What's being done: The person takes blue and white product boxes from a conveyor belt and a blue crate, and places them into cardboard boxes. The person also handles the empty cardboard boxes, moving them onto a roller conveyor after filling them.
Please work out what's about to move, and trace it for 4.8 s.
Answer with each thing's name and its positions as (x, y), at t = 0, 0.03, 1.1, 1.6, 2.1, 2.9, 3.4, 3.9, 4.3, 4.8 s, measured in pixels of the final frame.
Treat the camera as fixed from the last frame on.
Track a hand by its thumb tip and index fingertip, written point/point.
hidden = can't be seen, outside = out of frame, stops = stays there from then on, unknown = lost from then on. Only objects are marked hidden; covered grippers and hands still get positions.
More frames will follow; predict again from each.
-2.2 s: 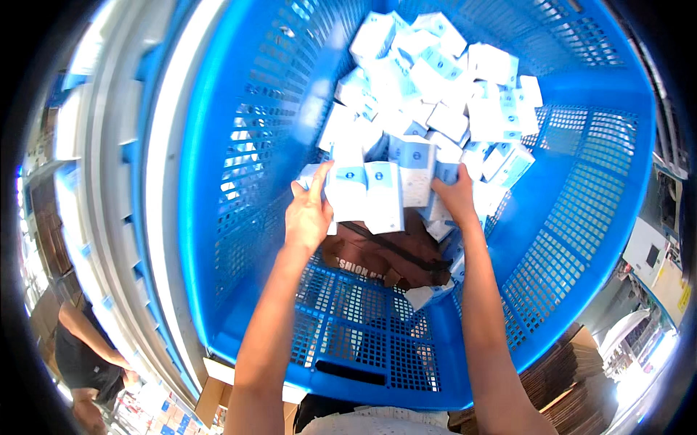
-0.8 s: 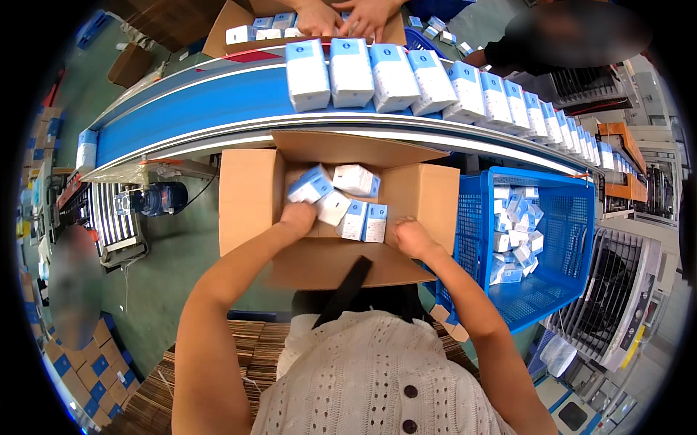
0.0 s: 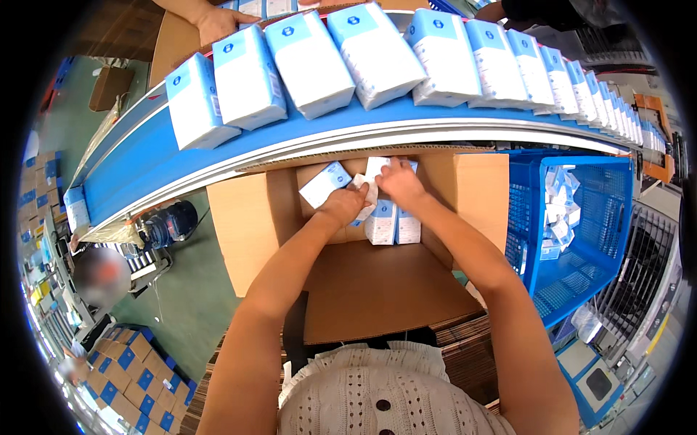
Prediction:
brown cardboard carton: (359, 239) (359, 239) (359, 239) (359, 239) (359, 239) (398, 246) (406, 227) (428, 239) stops
bunch of blue and white packs: (368, 201) (371, 200) (377, 218) (365, 223) (366, 224) (392, 223) (409, 236) stops
row of five blue and white packs: (579, 92) (579, 92) (579, 92) (579, 92) (579, 92) (579, 92) (579, 92) (410, 73) (358, 62) (413, 203)
left hand: (366, 203)/(362, 186) (368, 202)/(363, 186) (339, 194)/(339, 177) (324, 223)/(316, 207) (339, 220)/(339, 200) (398, 202)/(407, 185) (386, 152)/(403, 123) (291, 68)/(240, 54) (269, 90)/(221, 91) (367, 219)/(323, 193)
right hand: (388, 187)/(386, 184) (391, 190)/(389, 187) (373, 224)/(379, 209) (351, 237)/(357, 221) (350, 244)/(353, 239) (473, 212)/(482, 209) (474, 213)/(481, 211) (494, 89)/(497, 83) (459, 58)/(482, 50) (449, 213)/(468, 203)

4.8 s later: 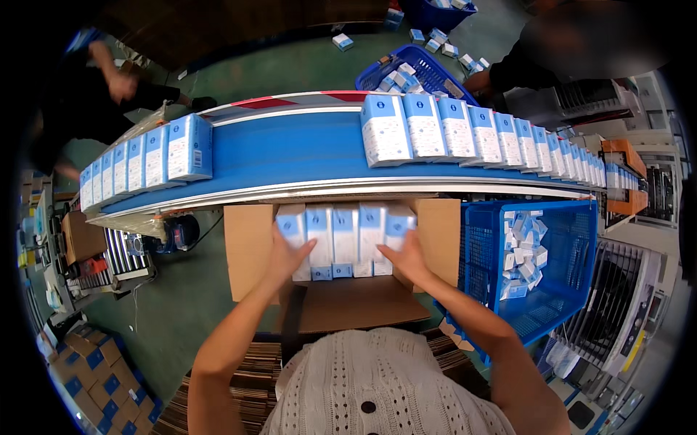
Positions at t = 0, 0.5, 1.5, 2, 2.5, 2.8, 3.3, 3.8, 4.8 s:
row of five blue and white packs: (456, 129) (456, 129) (341, 170) (347, 265) (361, 269) stops
row of five blue and white packs: (555, 154) (555, 154) (555, 154) (555, 154) (555, 154) (361, 124) (361, 235) (339, 221) (358, 228)
row of five blue and white packs: hidden hidden hidden (569, 163) (569, 163) (569, 163) (569, 163) (569, 163) (423, 183)
left hand: (311, 245)/(280, 223) (312, 247)/(305, 236) (255, 186)/(212, 157) (308, 257)/(319, 233) (331, 231)/(331, 221) (322, 115)/(290, 112) (312, 255)/(271, 217) (309, 226)/(298, 223) (290, 178)/(233, 144)
right hand: (381, 246)/(400, 238) (378, 240)/(376, 239) (422, 182)/(447, 162) (388, 250)/(382, 246) (455, 202)/(457, 202) (444, 124)/(456, 124) (431, 249)/(452, 222) (381, 240)/(381, 233) (448, 168)/(474, 152)

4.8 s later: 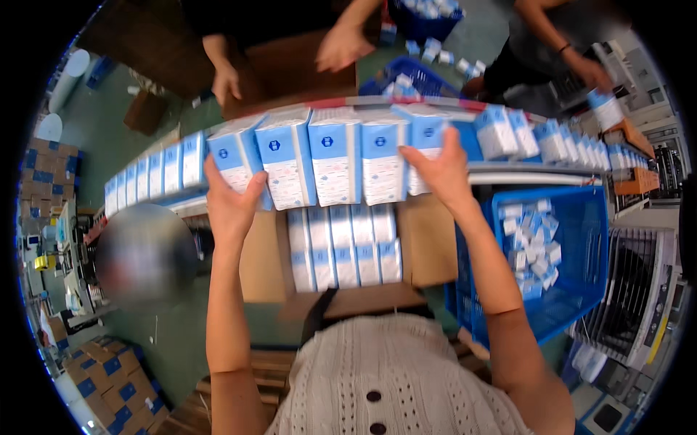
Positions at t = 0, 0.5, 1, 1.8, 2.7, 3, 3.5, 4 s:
brown cardboard carton: (346, 259) (346, 259) (346, 259) (346, 259) (357, 241) (347, 248) (356, 243) (362, 258)
row of five blue and white packs: (335, 159) (348, 271) (353, 274) (353, 274) (353, 274) (353, 274) (353, 274) hidden
row of five blue and white packs: (552, 141) (552, 141) (517, 136) (416, 165) (355, 217) (355, 217) (355, 217) hidden
left hand: (262, 180)/(220, 157) (288, 280)/(280, 276) (340, 217)/(341, 220) (316, 197)/(266, 165) (322, 307)/(330, 294) (238, 325)/(230, 331) (312, 282)/(311, 252) (323, 282)/(294, 272)
right hand: (399, 156)/(428, 139) (407, 275)/(413, 272) (553, 134)/(555, 144) (464, 194)/(484, 165) (460, 214)/(467, 216) (420, 245)/(427, 244) (402, 236)/(409, 237) (410, 245)/(415, 244)

